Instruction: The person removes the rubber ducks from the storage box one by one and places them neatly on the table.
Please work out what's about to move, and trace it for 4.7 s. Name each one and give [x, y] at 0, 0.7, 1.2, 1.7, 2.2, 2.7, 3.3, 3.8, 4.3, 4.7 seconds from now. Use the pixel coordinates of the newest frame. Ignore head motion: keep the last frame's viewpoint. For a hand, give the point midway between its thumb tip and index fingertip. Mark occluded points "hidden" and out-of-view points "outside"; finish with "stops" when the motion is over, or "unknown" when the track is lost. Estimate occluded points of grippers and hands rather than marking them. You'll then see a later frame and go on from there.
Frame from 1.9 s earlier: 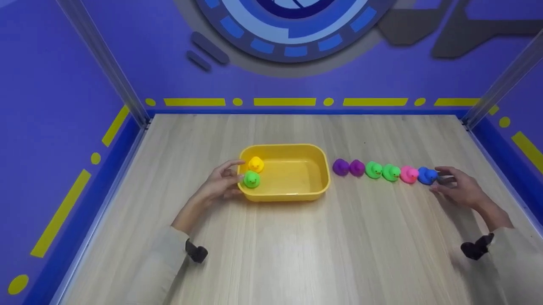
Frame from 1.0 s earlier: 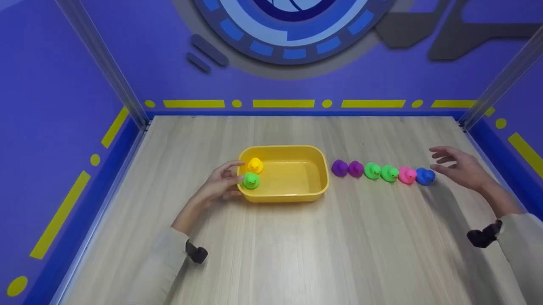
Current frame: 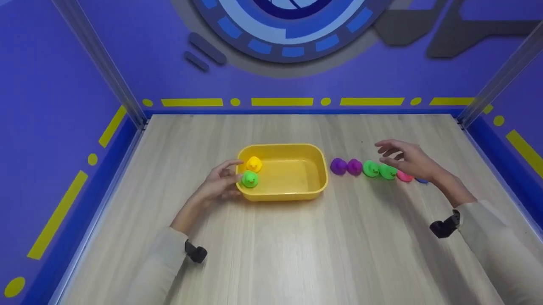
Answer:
green rubber duck: [249, 180] [249, 180] [249, 180] [249, 180] [249, 180] [249, 180] [251, 183] [253, 186] [263, 182] [278, 173]
right hand: [379, 156] [348, 156] [326, 153] [302, 152] [278, 166] [261, 178] [253, 187] [256, 190] [265, 186] [279, 177]

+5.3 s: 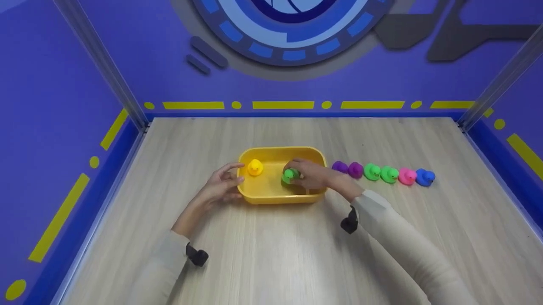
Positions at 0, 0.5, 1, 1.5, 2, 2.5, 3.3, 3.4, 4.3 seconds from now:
green rubber duck: [289, 175] [298, 173] [312, 159] [323, 156] [332, 157] [347, 157] [369, 157] [372, 158] [401, 162]
right hand: [290, 180] [298, 178] [312, 165] [324, 162] [333, 162] [348, 162] [368, 161] [372, 162] [402, 166]

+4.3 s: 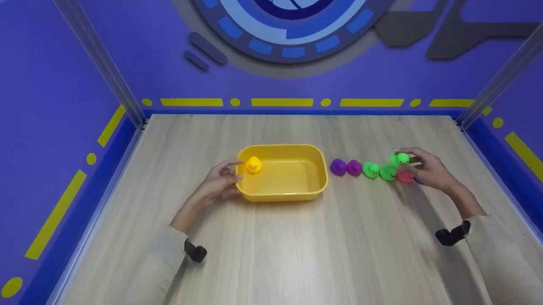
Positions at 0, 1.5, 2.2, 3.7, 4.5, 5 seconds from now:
green rubber duck: [400, 160] [440, 166] [442, 178] stops
right hand: [401, 164] [441, 168] [443, 180] [452, 176] [452, 166] [438, 163]

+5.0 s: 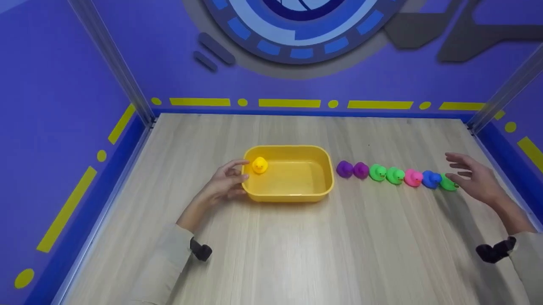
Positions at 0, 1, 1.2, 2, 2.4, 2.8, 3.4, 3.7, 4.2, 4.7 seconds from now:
right hand: [448, 167] [406, 163] [397, 160] [362, 153] [341, 148] [313, 151] [280, 160] [269, 165] [261, 173] [262, 179]

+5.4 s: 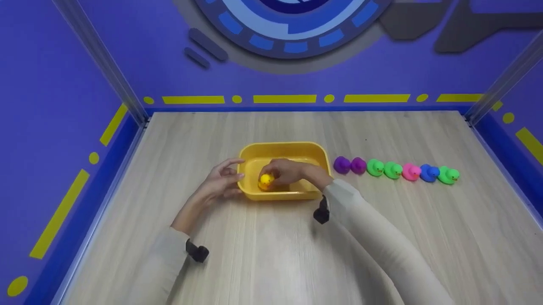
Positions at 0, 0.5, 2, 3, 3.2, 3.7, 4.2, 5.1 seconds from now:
yellow rubber duck: [266, 180] [285, 169] [382, 146] [418, 152] [426, 153] [444, 158] [461, 162] [476, 171]
right hand: [269, 185] [285, 175] [381, 150] [417, 156] [426, 157] [444, 161] [460, 164] [477, 173]

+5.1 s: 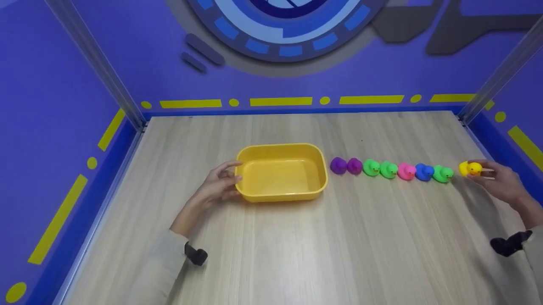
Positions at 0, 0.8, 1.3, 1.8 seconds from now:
right hand: [471, 171] [464, 180] [465, 178] [471, 178]

